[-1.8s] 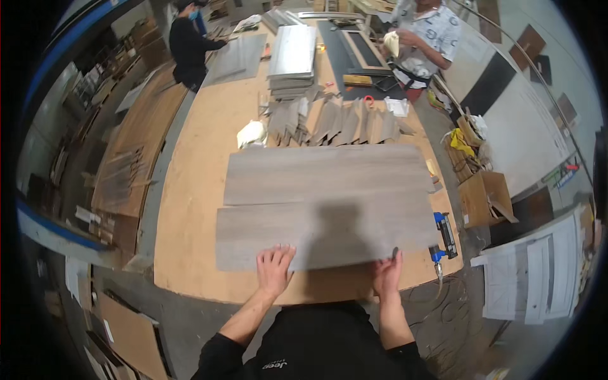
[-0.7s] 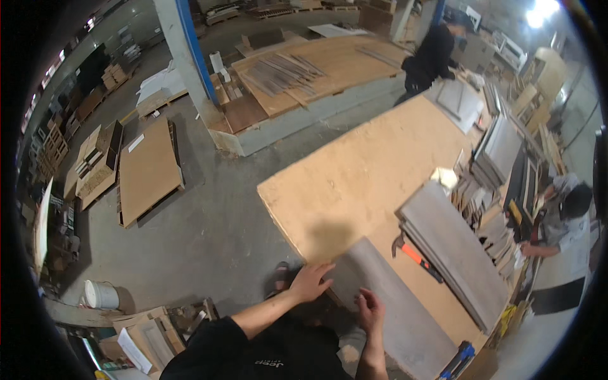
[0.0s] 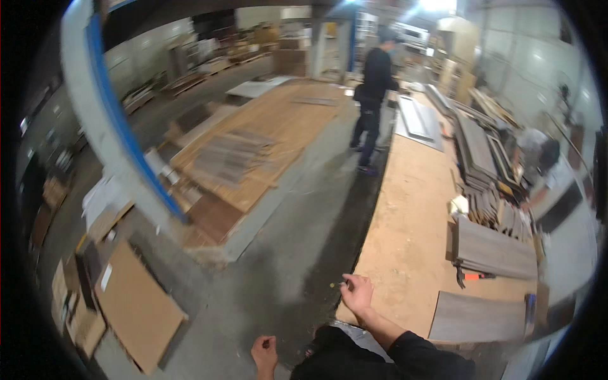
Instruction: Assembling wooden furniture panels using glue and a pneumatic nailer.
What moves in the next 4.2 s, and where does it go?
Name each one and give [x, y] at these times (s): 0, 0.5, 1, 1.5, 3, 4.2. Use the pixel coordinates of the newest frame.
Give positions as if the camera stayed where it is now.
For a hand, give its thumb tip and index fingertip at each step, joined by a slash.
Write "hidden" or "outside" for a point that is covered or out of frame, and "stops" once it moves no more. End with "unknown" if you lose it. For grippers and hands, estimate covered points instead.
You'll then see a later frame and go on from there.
large bunch of mitred trim strips: [228, 157] [228, 157] [228, 157] [228, 157] [231, 156] [305, 130]
left hand: [278, 339]/[277, 340] [248, 262]/[252, 267] [253, 202]/[258, 209] [262, 158]/[262, 161] [251, 165]/[252, 175] [318, 156]/[324, 161]
right hand: [343, 285]/[345, 277] [344, 274]/[353, 260] [259, 208]/[262, 207] [282, 165]/[285, 167] [250, 169]/[255, 163] [317, 152]/[322, 149]

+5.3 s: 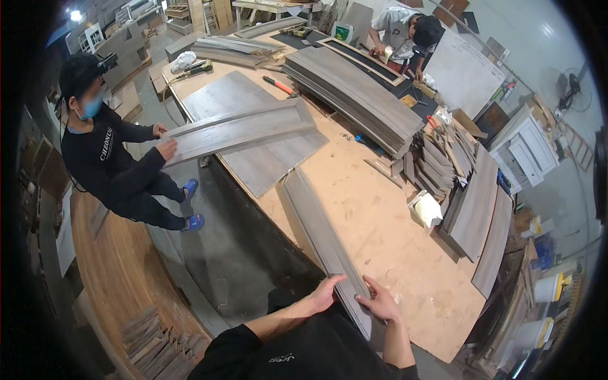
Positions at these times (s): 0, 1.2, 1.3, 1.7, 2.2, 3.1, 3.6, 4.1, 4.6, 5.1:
large bunch of mitred trim strips: [328, 247] [380, 210] [379, 207] [380, 201] [381, 189] [376, 179] [374, 178] [381, 188] [366, 194] [367, 198]
left hand: [343, 275]/[352, 275] [336, 249]/[342, 229] [335, 246]/[343, 223] [333, 247]/[341, 225] [337, 241]/[344, 224] [338, 240]/[344, 224] [339, 240]/[344, 224] [338, 240]/[343, 223] [341, 236]/[346, 221] [326, 226]/[333, 212]
right hand: [356, 298]/[365, 278] [372, 245]/[377, 232] [376, 240]/[382, 228] [387, 224]/[394, 219] [373, 229]/[376, 224] [377, 217]/[379, 209] [373, 221]/[375, 215] [369, 225]/[382, 213] [365, 252]/[374, 239] [371, 262]/[378, 253]

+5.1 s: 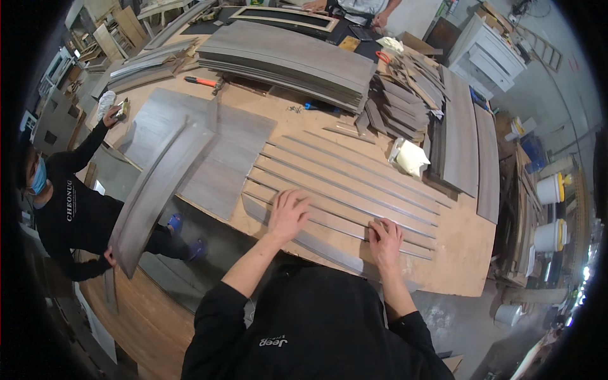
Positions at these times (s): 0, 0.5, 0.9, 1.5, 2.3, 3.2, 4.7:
left hand: [310, 217]/[311, 200] [298, 233]/[295, 208] [299, 220]/[291, 198] [293, 246]/[285, 219] [286, 225]/[279, 202] [287, 205]/[279, 184] [289, 363]/[293, 367]
right hand: [371, 233]/[374, 222] [359, 243]/[372, 222] [378, 256]/[393, 239] [363, 282]/[376, 260] [368, 254]/[378, 236] [344, 215]/[356, 195] [310, 306]/[295, 307]

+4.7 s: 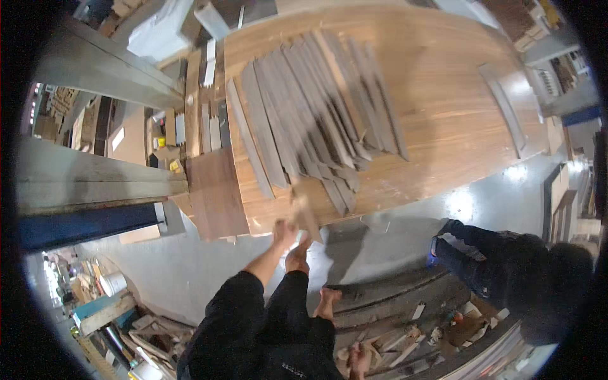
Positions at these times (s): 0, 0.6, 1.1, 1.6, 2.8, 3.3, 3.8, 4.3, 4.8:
small bunch of mitred trim strips: [266, 128] [257, 126] [291, 222] outside outside outside outside outside outside
left hand: [296, 225]/[286, 216] [281, 177]/[274, 177] [311, 278]/[313, 277] [302, 367]/[317, 363] outside outside outside/[366, 378] outside/[377, 379] outside/[383, 376]
right hand: [349, 352]/[359, 342] [365, 320]/[370, 313] [315, 280]/[333, 262] outside outside outside outside outside outside

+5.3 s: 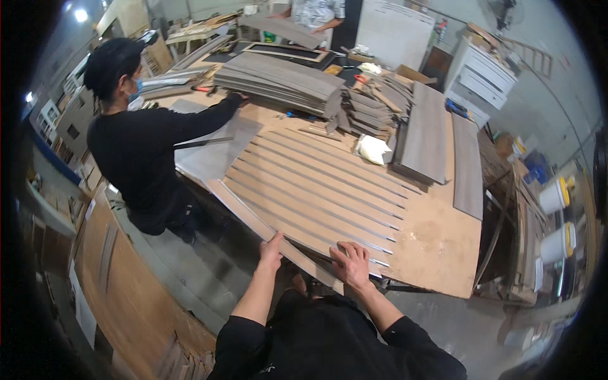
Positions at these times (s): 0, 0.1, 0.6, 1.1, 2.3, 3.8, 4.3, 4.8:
small bunch of mitred trim strips: [274, 237] [275, 235] [261, 294] [251, 348] hidden hidden hidden hidden
cream-white glue bag: [373, 149] [373, 149] [373, 149] [373, 149] [373, 149] [373, 149] [374, 149] [368, 183]
left hand: [281, 230]/[278, 232] [283, 231]/[278, 234] [257, 292]/[268, 285] [240, 351]/[245, 350] [251, 320]/[250, 317] [312, 156]/[314, 142] [372, 144]/[369, 142] [359, 176]/[367, 173]
right hand: [336, 264]/[334, 248] [338, 264]/[336, 249] [325, 302]/[317, 288] [283, 322]/[271, 311] [335, 303]/[336, 294] [364, 188]/[379, 181] [366, 186]/[376, 180] [384, 185]/[363, 168]

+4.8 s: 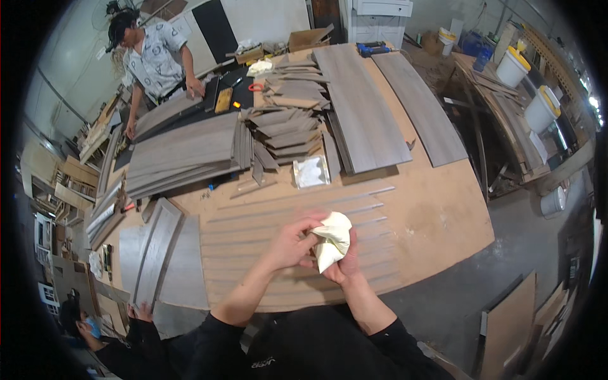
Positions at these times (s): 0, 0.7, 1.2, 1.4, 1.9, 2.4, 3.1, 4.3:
cream-white glue bag: [332, 239] [364, 262] [377, 266] [378, 265] [382, 255] [379, 257] [374, 256] [369, 255]
left hand: [318, 235]/[325, 224] [334, 281]/[337, 261] [343, 286]/[344, 279] [347, 287]/[346, 282] [353, 279]/[351, 270] [351, 272]/[348, 267] [348, 270]/[352, 258] [354, 271]/[344, 249]
right hand: [351, 224]/[316, 220] [366, 258]/[360, 239] [373, 267]/[373, 243] [374, 267]/[373, 243] [385, 258]/[380, 236] [382, 254]/[372, 235] [383, 248]/[368, 236] [384, 247]/[368, 236]

